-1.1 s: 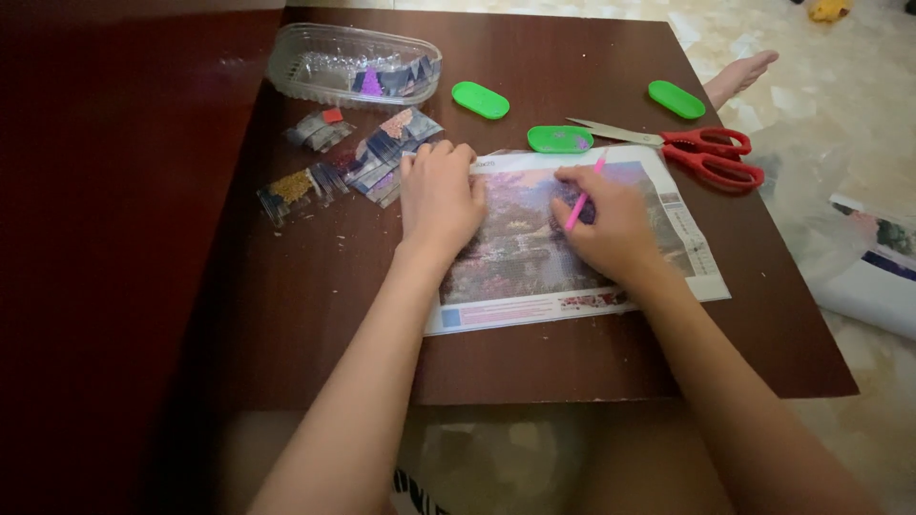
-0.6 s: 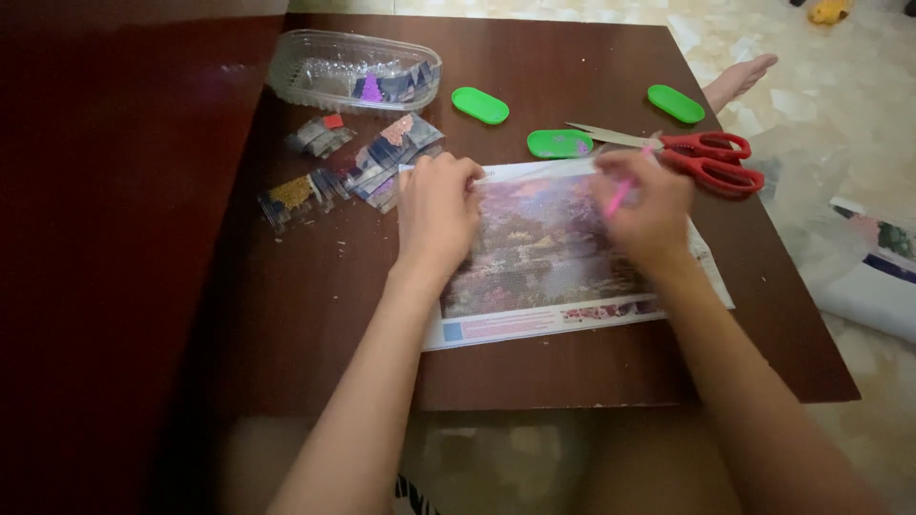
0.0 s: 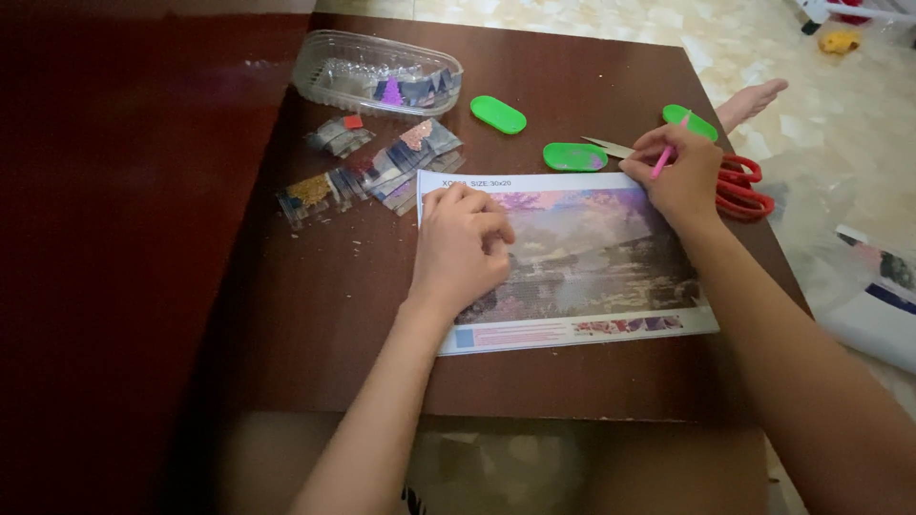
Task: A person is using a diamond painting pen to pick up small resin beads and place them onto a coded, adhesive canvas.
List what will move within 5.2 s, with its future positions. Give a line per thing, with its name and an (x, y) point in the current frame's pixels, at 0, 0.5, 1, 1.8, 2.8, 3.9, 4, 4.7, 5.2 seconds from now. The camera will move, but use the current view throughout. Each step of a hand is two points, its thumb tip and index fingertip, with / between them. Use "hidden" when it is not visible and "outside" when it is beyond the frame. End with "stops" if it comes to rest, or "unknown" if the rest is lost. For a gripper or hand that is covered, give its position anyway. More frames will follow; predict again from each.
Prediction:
pink diamond painting pen: (670, 146) (656, 140) (638, 135) (567, 248) (565, 255) (644, 120) (634, 123) (618, 135) (630, 133)
left hand: (491, 237)/(512, 249) (490, 241)/(510, 248) (495, 243)/(510, 248) (492, 247)/(500, 258) (503, 245)/(481, 204) (509, 260)/(461, 182) (509, 260)/(459, 182) (516, 259)/(462, 188) (515, 260)/(461, 189)
right hand: (628, 166)/(639, 147) (623, 161)/(627, 149) (605, 150)/(609, 131) (531, 244)/(535, 247) (537, 251)/(534, 253) (629, 102)/(610, 121) (618, 110)/(606, 125) (599, 123)/(593, 142) (612, 116)/(604, 139)

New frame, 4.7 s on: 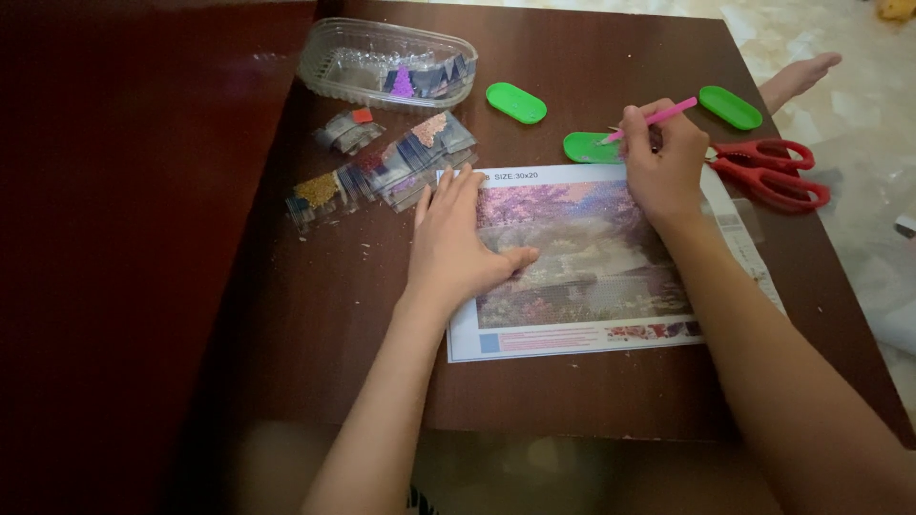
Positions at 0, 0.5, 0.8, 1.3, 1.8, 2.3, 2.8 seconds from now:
pink diamond painting pen: (651, 120) (666, 118) (618, 170) (591, 194) (582, 193) (566, 192) (568, 202)
left hand: (536, 256)/(479, 180) (535, 258)/(478, 181) (535, 264)/(478, 181) (537, 264)/(475, 183) (495, 249)/(455, 195) (499, 256)/(454, 196) (500, 262)/(455, 201)
right hand: (630, 107)/(623, 128) (645, 100)/(635, 125) (578, 160)/(580, 175) (557, 179)/(552, 200) (550, 182)/(547, 200) (535, 183)/(533, 201) (537, 190)/(534, 208)

